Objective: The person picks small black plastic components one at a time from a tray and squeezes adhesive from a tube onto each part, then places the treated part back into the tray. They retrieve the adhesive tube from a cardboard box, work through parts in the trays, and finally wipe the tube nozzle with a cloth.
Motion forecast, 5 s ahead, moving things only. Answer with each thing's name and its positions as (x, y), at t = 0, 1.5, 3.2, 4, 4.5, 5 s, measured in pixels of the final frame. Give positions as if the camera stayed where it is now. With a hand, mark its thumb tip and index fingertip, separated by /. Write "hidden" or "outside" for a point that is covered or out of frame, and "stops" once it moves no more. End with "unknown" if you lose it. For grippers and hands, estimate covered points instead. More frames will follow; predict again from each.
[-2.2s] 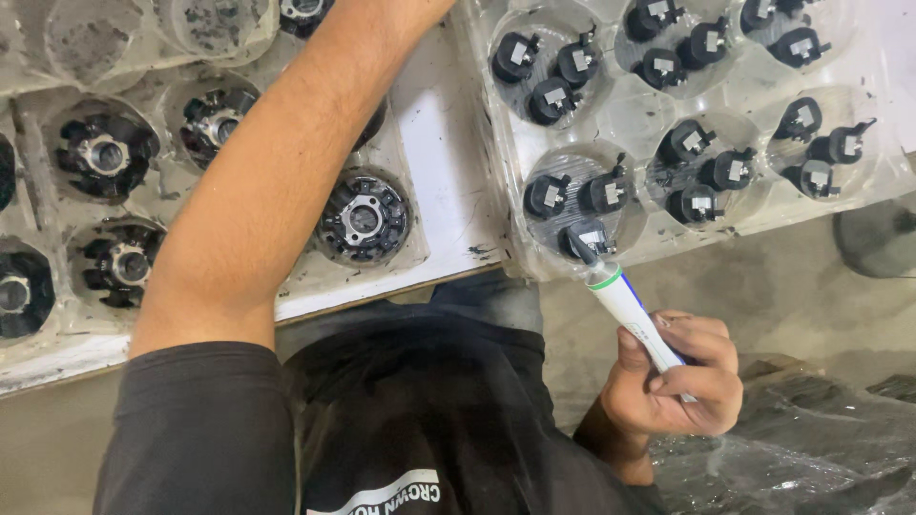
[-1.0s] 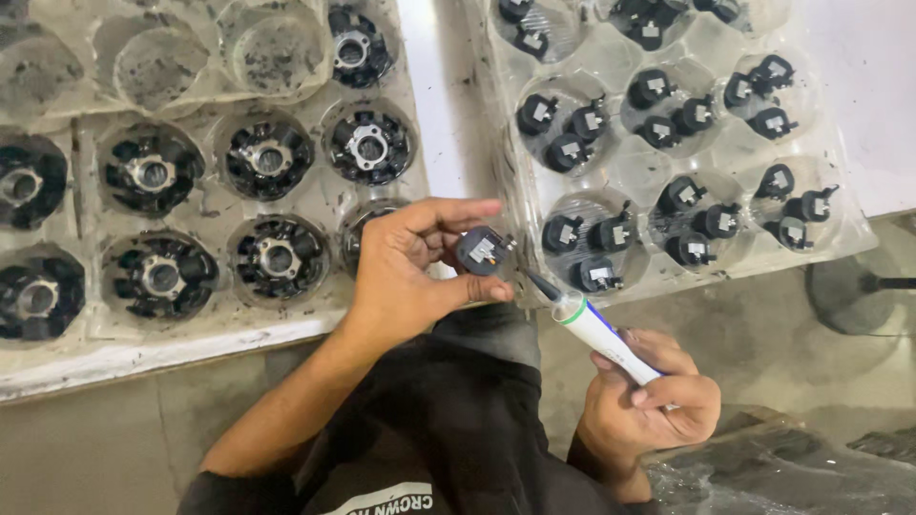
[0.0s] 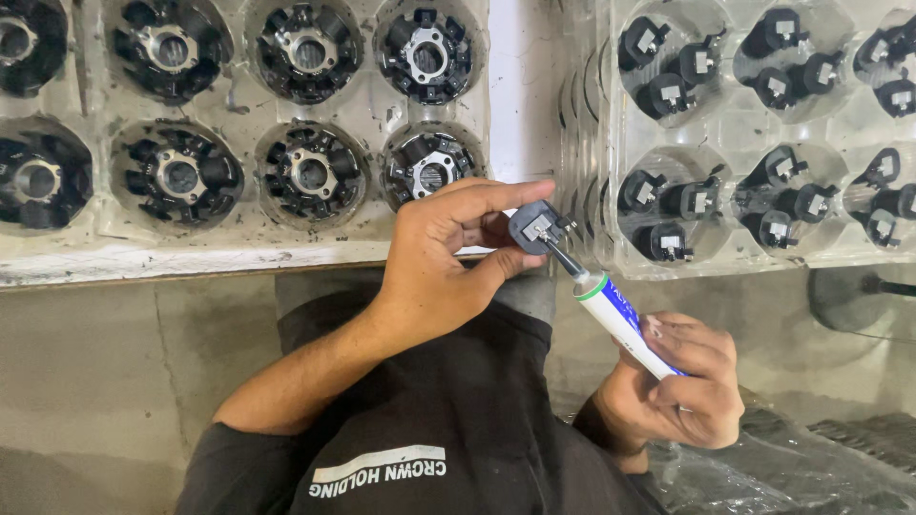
white and blue adhesive tube: (618, 319) (641, 326) (654, 313) (683, 310) (657, 294) (640, 317)
small black plastic component: (537, 229) (561, 254) hidden outside hidden hidden
small black plastic component: hidden hidden hidden hidden (526, 192) (537, 233)
left hand: (532, 258)/(549, 185) (548, 281)/(565, 228) unknown
right hand: (643, 312)/(662, 373) (677, 343)/(679, 382) (651, 322)/(684, 369) (681, 334)/(705, 358) (646, 314)/(688, 351) (658, 324)/(696, 370)

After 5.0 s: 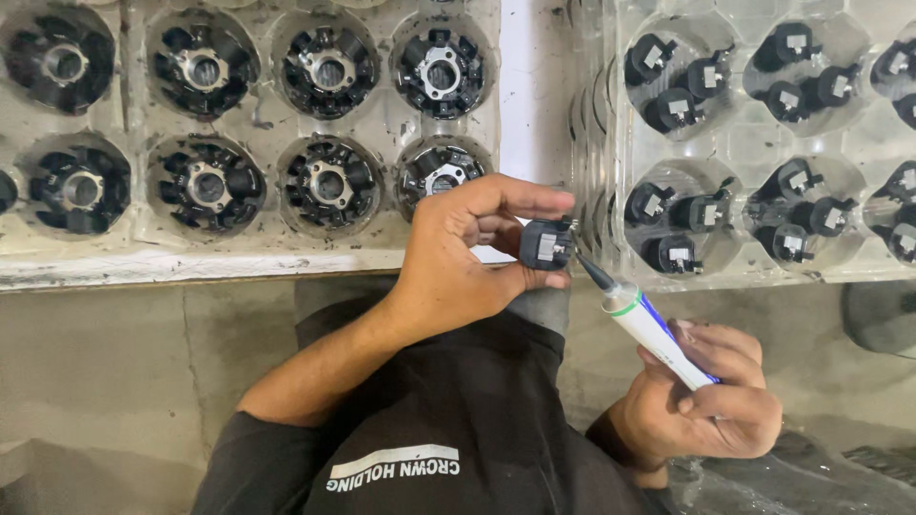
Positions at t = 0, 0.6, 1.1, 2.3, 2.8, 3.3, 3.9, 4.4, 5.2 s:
white and blue adhesive tube: (651, 330) (667, 345) (659, 344) (643, 350) (635, 358) (630, 344) (630, 345) (631, 344) (644, 343)
small black plastic component: (545, 245) (521, 252) (518, 266) (515, 260) (522, 251) (537, 245) (542, 243) (544, 241) (570, 272)
left hand: (556, 273)/(560, 207) (504, 279)/(539, 212) (490, 285)/(543, 230) (523, 305)/(516, 239) (534, 284)/(523, 225) (528, 266)/(544, 211) (536, 271)/(553, 206) (542, 272)/(551, 206) (551, 295)/(566, 249)
right hand: (669, 338)/(708, 386) (664, 348)/(712, 400) (656, 349)/(705, 400) (642, 356)/(692, 407) (638, 366)/(680, 413) (632, 343)/(668, 400) (657, 348)/(668, 407) (650, 349)/(663, 405) (661, 359)/(670, 407)

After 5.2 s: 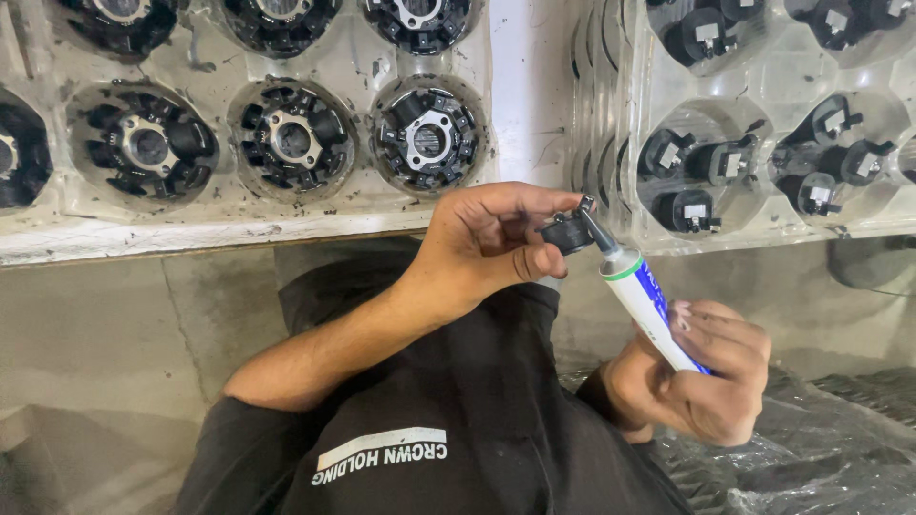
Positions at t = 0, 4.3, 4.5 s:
white and blue adhesive tube: (646, 302) (408, 289) (398, 297)
left hand: (549, 257)/(566, 205) outside outside
right hand: (663, 318)/(671, 365) (414, 289)/(457, 316) (407, 308)/(453, 330)

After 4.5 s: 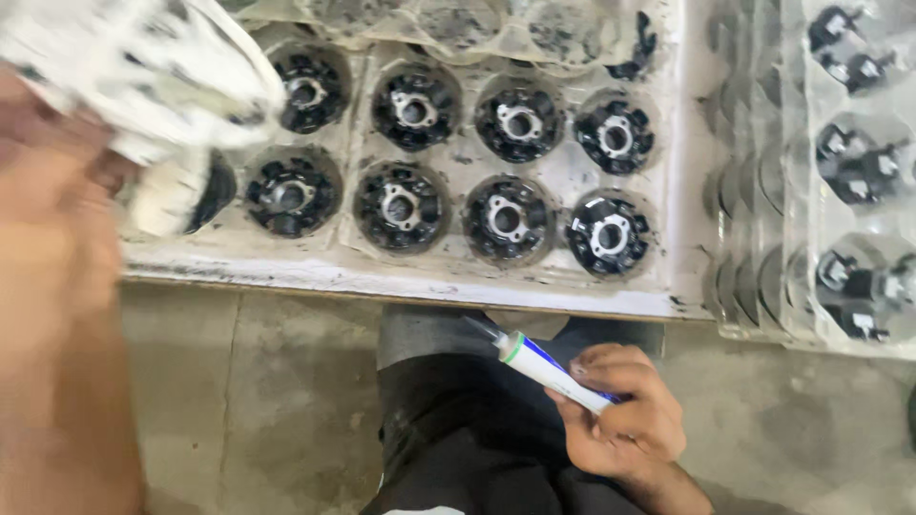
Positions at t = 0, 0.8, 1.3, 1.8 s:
white and blue adhesive tube: (547, 370) (558, 344) (517, 360) (502, 368)
stained white cloth: (150, 83) (504, 267) (488, 302) (479, 336)
left hand: (129, 98)/(103, 61) (490, 328)/(479, 279) (479, 350)/(460, 313) (466, 357)/(450, 335)
right hand: (555, 382)/(603, 412) (564, 358)/(607, 380) (521, 370)/(557, 370) (508, 376)/(540, 377)

